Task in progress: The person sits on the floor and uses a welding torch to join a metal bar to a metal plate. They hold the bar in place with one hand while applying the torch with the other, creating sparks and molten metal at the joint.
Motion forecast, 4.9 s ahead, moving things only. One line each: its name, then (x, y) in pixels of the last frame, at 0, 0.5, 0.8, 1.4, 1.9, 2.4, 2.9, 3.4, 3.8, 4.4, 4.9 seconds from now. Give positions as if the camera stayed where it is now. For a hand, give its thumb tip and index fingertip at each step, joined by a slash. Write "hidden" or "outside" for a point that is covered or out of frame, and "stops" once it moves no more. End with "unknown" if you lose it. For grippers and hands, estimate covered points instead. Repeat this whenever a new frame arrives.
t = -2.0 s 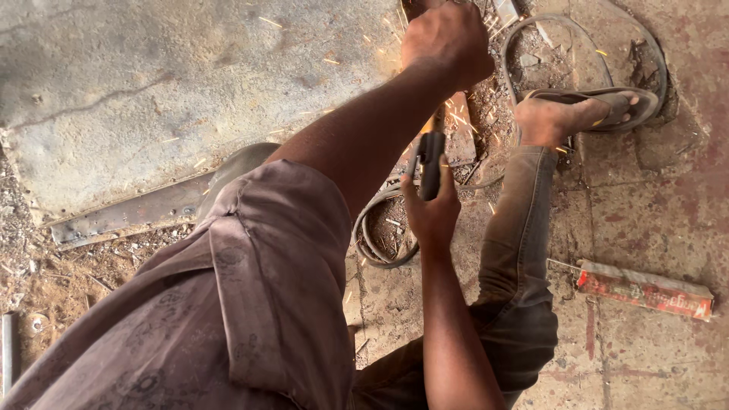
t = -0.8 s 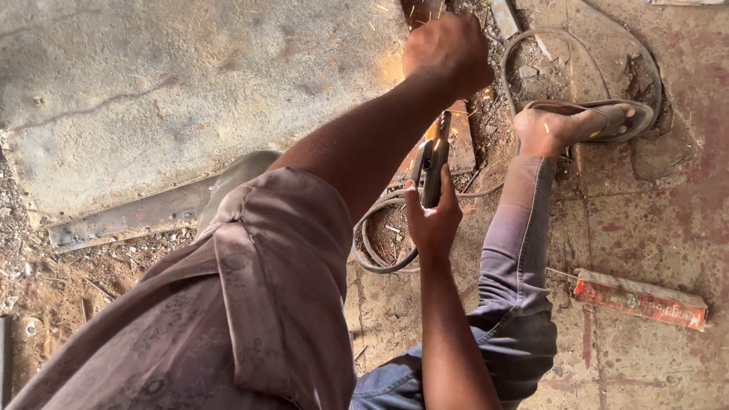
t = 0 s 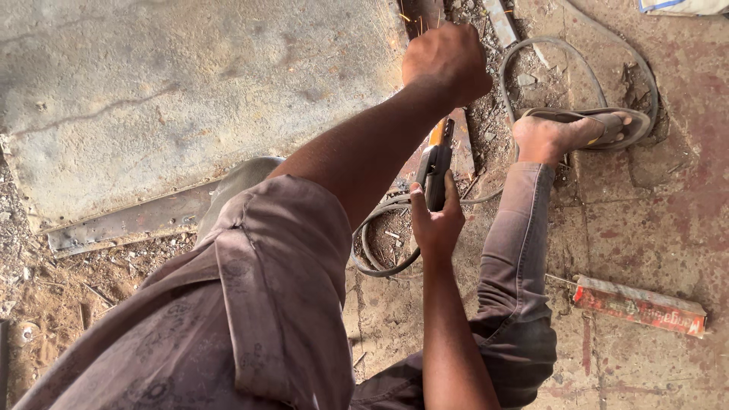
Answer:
black and orange welding torch: (436, 163) (440, 160) (436, 162) (443, 158) (435, 161) (445, 157) (442, 162) (433, 169) (389, 178) (349, 188) (343, 220)
thin metal bar: hidden hidden hidden hidden hidden hidden hidden hidden hidden (253, 139) (285, 142)
left hand: (468, 69)/(456, 62) (469, 72)/(458, 59) (467, 70)/(456, 61) (467, 68)/(455, 60) (471, 70)/(458, 60) (472, 68)/(458, 56) (463, 74)/(453, 68) (403, 80)/(396, 69) (259, 98)/(253, 92) (264, 117)/(261, 113) (309, 129)/(303, 125)
right hand: (414, 186)/(448, 170) (418, 184)/(453, 169) (412, 186)/(448, 168) (420, 183)/(453, 167) (413, 186)/(447, 169) (420, 183)/(453, 166) (420, 183)/(453, 169) (412, 197)/(445, 179) (378, 208)/(407, 183) (336, 226)/(370, 204) (328, 239)/(342, 236)

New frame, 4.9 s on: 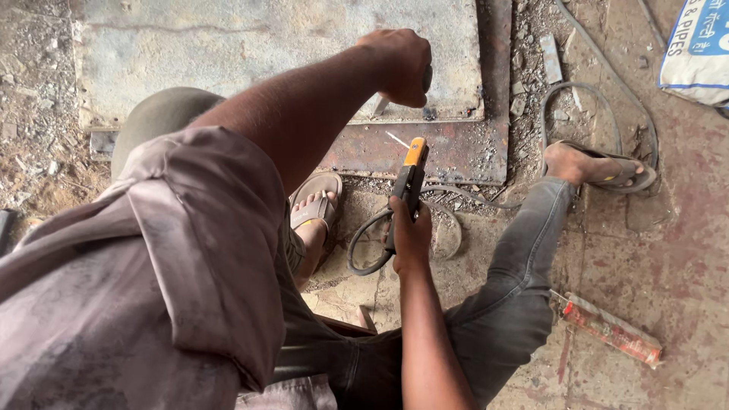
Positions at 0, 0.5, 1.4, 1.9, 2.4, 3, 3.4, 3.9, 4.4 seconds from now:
black and orange welding torch: (408, 186) (398, 169) (390, 172) stops
left hand: (414, 93)/(405, 89) (412, 72)/(401, 67) (414, 66)/(403, 68) (414, 63)/(405, 59) (414, 65)/(404, 58) (415, 64)/(404, 62) (414, 66)/(404, 62) (410, 63)/(403, 63) (417, 60)/(404, 57)
right hand: (393, 198)/(399, 201) (375, 195)/(398, 186) (371, 202)/(396, 182) (376, 198)/(395, 187) (373, 198)/(406, 182) (373, 197)/(403, 182) (374, 196)/(398, 185) (374, 198)/(406, 178) (369, 198)/(403, 178)

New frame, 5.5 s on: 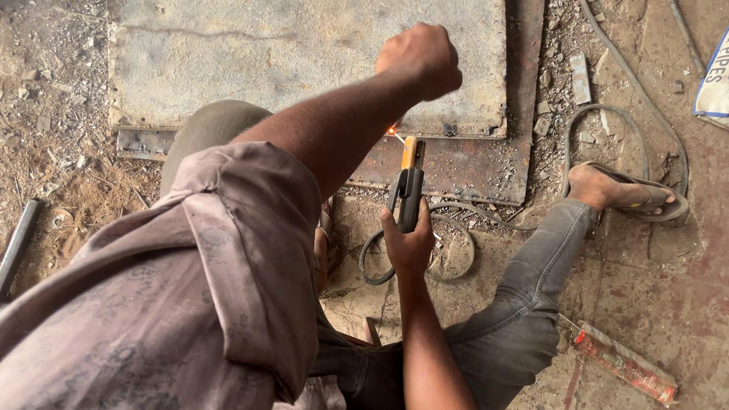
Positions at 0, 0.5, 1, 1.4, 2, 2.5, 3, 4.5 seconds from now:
thin metal bar: hidden (404, 103) (387, 87) (400, 97) (402, 94) (401, 98) stops
left hand: (439, 68)/(430, 71) (438, 59)/(427, 61) (399, 26)/(389, 29) (432, 43)/(419, 42) (421, 41)/(410, 36) (430, 46)/(421, 49) (431, 51)/(424, 51) (436, 55)/(428, 52)

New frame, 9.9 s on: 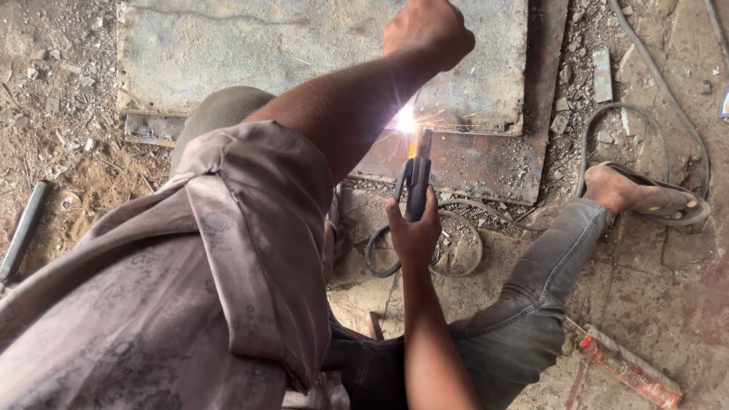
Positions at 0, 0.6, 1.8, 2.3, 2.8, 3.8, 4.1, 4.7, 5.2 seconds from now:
left hand: (452, 37)/(443, 32) (456, 37)/(452, 36) (457, 40)/(450, 37) (455, 43)/(446, 35) (457, 39)/(448, 38) (455, 34)/(451, 31) (457, 36)/(450, 37) (460, 44)/(456, 41) (465, 46)/(460, 42)

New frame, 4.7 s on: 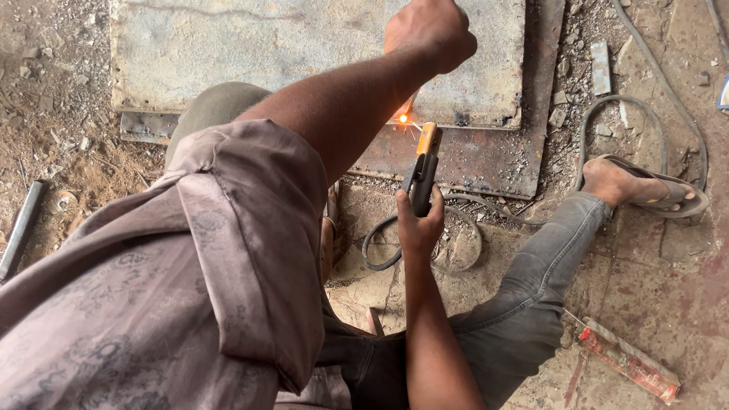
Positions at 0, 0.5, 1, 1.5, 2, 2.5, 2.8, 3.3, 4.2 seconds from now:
black and orange welding torch: (424, 169) (418, 168) (417, 167) (427, 168) (441, 185) (510, 63) (493, 46) (383, 134) (309, 57)
thin metal bar: (411, 97) (410, 97) (412, 97) (413, 97) (358, 86) (305, 76) (275, 70) (242, 96) hidden
left hand: (456, 36)/(452, 34) (462, 38)/(456, 35) (458, 40)/(455, 38) (457, 41)/(453, 45) (402, 44)/(396, 37) (328, 20)/(326, 21) (295, 17)/(296, 22) (253, 55)/(248, 59) (207, 96)/(199, 74)
right hand: (401, 191)/(431, 184) (396, 191)/(426, 183) (394, 192)/(432, 183) (404, 193)/(435, 184) (418, 210)/(448, 207) (483, 107)/(541, 75) (471, 122)/(537, 58) (394, 178)/(421, 139) (313, 97)/(338, 77)

